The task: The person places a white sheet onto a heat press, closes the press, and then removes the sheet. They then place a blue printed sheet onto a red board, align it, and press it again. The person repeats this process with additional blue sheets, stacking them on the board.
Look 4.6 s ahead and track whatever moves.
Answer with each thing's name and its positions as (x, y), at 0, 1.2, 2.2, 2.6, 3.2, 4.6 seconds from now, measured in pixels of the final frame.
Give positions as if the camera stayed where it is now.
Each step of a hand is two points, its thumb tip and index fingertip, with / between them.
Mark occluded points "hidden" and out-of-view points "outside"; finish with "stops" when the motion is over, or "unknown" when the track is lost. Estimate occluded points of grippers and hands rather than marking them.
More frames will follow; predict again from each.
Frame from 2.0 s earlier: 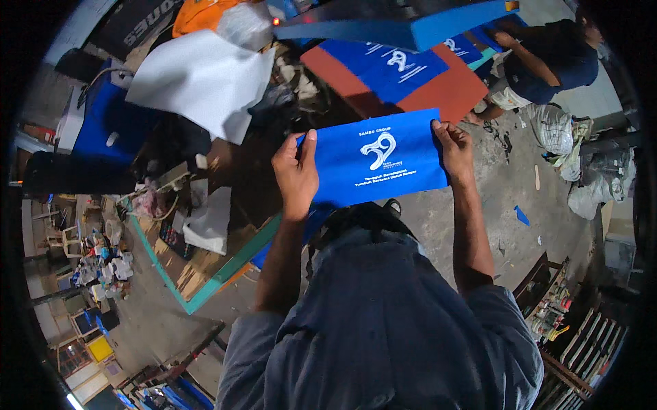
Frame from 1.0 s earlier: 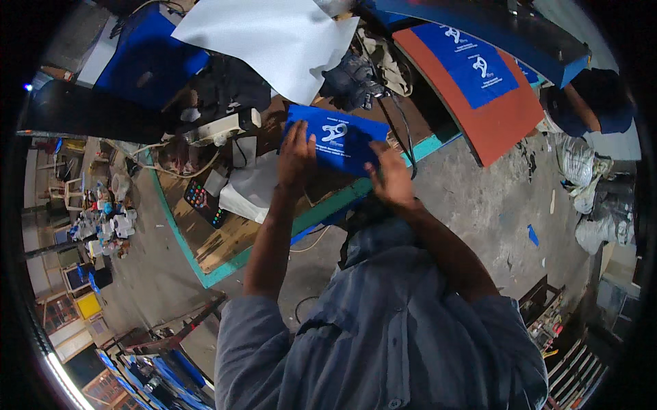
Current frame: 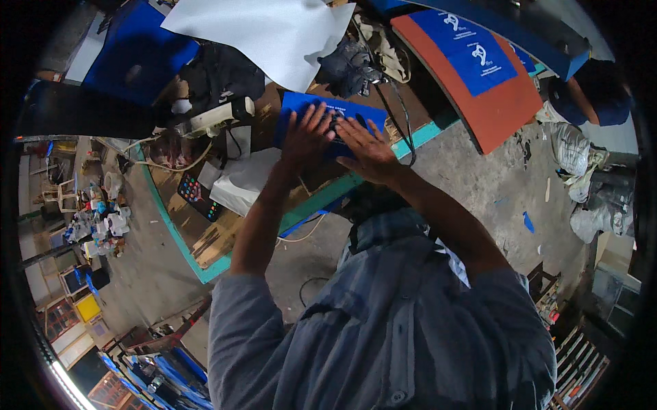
blue printed sheet: (333, 125) (358, 134) stops
blue printed sheet: (481, 63) (481, 63) (482, 63) (488, 115) (489, 122) (388, 95)
blue printed sheet: (450, 26) (450, 26) (450, 26) (475, 75) (477, 83) (463, 93)
left hand: (328, 137)/(330, 116) (388, 127)/(366, 99) (490, 109)/(493, 116) (472, 119)/(461, 113) (509, 154)/(512, 134) (379, 103)/(371, 93)
right hand: (343, 162)/(343, 128) (494, 69)/(505, 62) (506, 69)/(505, 65) (521, 142)/(515, 140) (511, 138)/(505, 149) (509, 128)/(506, 130)

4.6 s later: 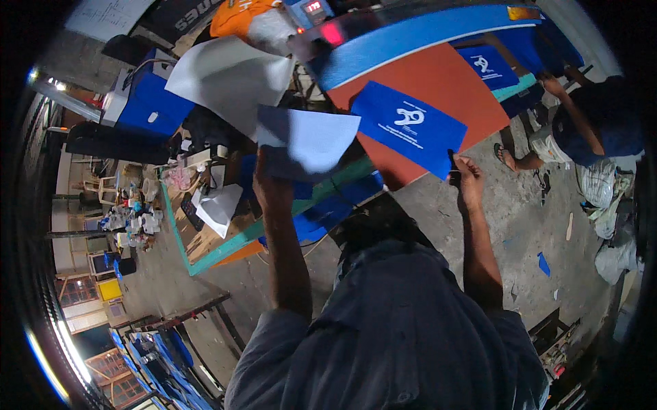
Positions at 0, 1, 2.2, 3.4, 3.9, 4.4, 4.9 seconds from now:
blue printed sheet: (306, 141) (275, 149) (287, 174) hidden hidden hidden hidden
blue printed sheet: (409, 125) (369, 141) (365, 193) (288, 174) (281, 175) (279, 175) (276, 177)
left hand: (274, 153)/(278, 144) (220, 150)/(232, 140) (324, 189)/(321, 168) (261, 179)/(259, 180) (258, 177)/(243, 166) (277, 201)/(254, 168) (268, 189)/(252, 168)
right hand: (458, 157)/(455, 160) (371, 160)/(374, 156) (375, 205)/(375, 204) (333, 182)/(341, 181) (316, 179)/(332, 167) (313, 162)/(316, 146) (302, 179)/(301, 161)

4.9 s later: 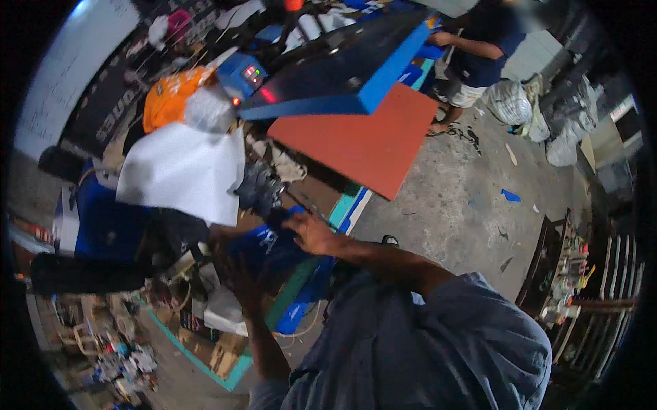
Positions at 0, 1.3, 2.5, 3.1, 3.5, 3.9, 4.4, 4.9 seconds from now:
blue printed sheet: hidden (374, 90) (363, 105) (348, 112) (372, 128) stops
left hand: (264, 267)/(239, 254) (439, 140)/(437, 136) (352, 124)/(347, 128) (326, 131)/(321, 143) (359, 152)/(355, 164) (328, 122)/(327, 131) (325, 111)/(303, 105) (347, 102)/(341, 102)
right hand: (295, 240)/(286, 224) (399, 82)/(395, 74) (393, 88)/(391, 82) (372, 87)/(371, 84) (379, 80)/(380, 82) (361, 70)/(357, 66) (353, 66)/(349, 64) (365, 57)/(357, 61)

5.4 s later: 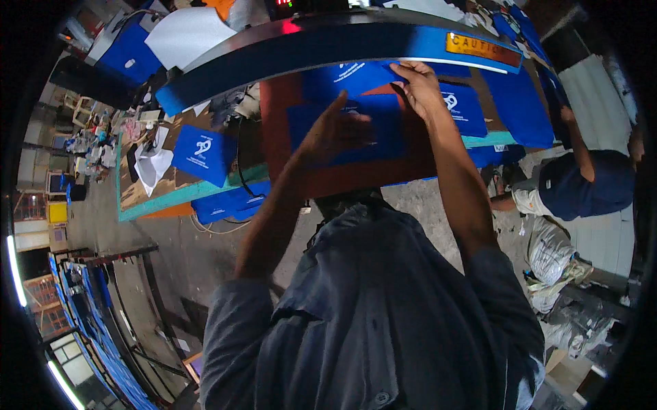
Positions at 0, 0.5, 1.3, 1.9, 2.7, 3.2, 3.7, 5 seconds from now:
blue printed sheet: (347, 75) (347, 70) (337, 72) (334, 69) (338, 85) stops
left hand: (339, 92)/(359, 111) (299, 76)/(301, 67) (285, 81)/(281, 71) (288, 75)/(277, 76) (296, 111)/(281, 111) (317, 175)/(308, 154) (310, 170)/(309, 160) (304, 186)/(309, 176)
right hand: (393, 69)/(391, 59) (397, 54)/(396, 46) (382, 66)/(378, 62) (378, 67)/(374, 62) (397, 90)/(400, 85) (403, 138)/(415, 127) (397, 158)/(398, 137) (416, 164)/(408, 158)

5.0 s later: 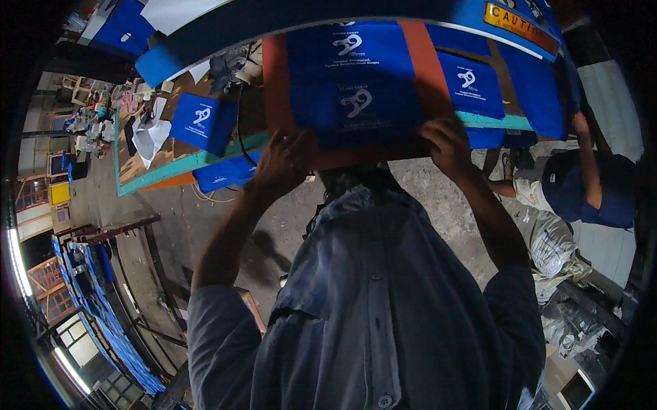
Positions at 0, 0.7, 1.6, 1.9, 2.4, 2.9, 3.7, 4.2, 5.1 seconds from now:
left hand: (309, 157)/(314, 146) (317, 163)/(311, 147) (289, 87)/(295, 81) (289, 88)/(293, 81) (289, 95)/(295, 85) (295, 97)/(299, 87) (270, 40)/(264, 26) (283, 21)/(272, 9) (282, 19)/(271, 7)
right hand: (429, 140)/(422, 132) (429, 147)/(427, 143) (420, 73)/(411, 66) (422, 75)/(412, 66) (415, 81)/(408, 70) (417, 84)/(411, 76) (401, 30)/(409, 22) (391, 21)/(398, 12) unknown

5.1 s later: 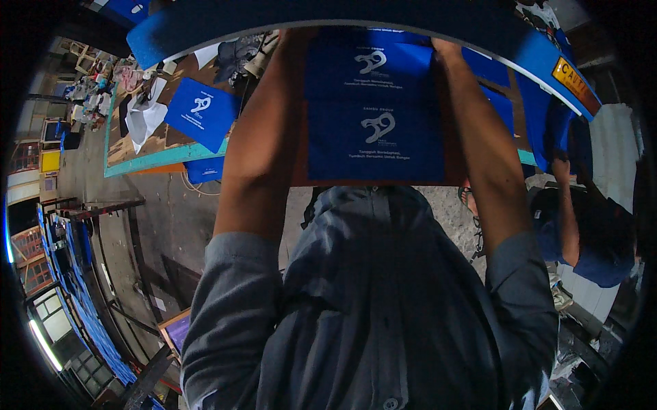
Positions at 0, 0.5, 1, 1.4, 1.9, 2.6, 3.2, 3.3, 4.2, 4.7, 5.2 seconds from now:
left hand: (306, 14)/outside (304, 15)/outside (304, 14)/outside (304, 13)/outside (306, 16)/outside (319, 18)/outside (310, 184)/(316, 167) (312, 180)/(316, 168) (313, 182)/(316, 171) (308, 180)/(316, 171) (306, 177)/(314, 168)

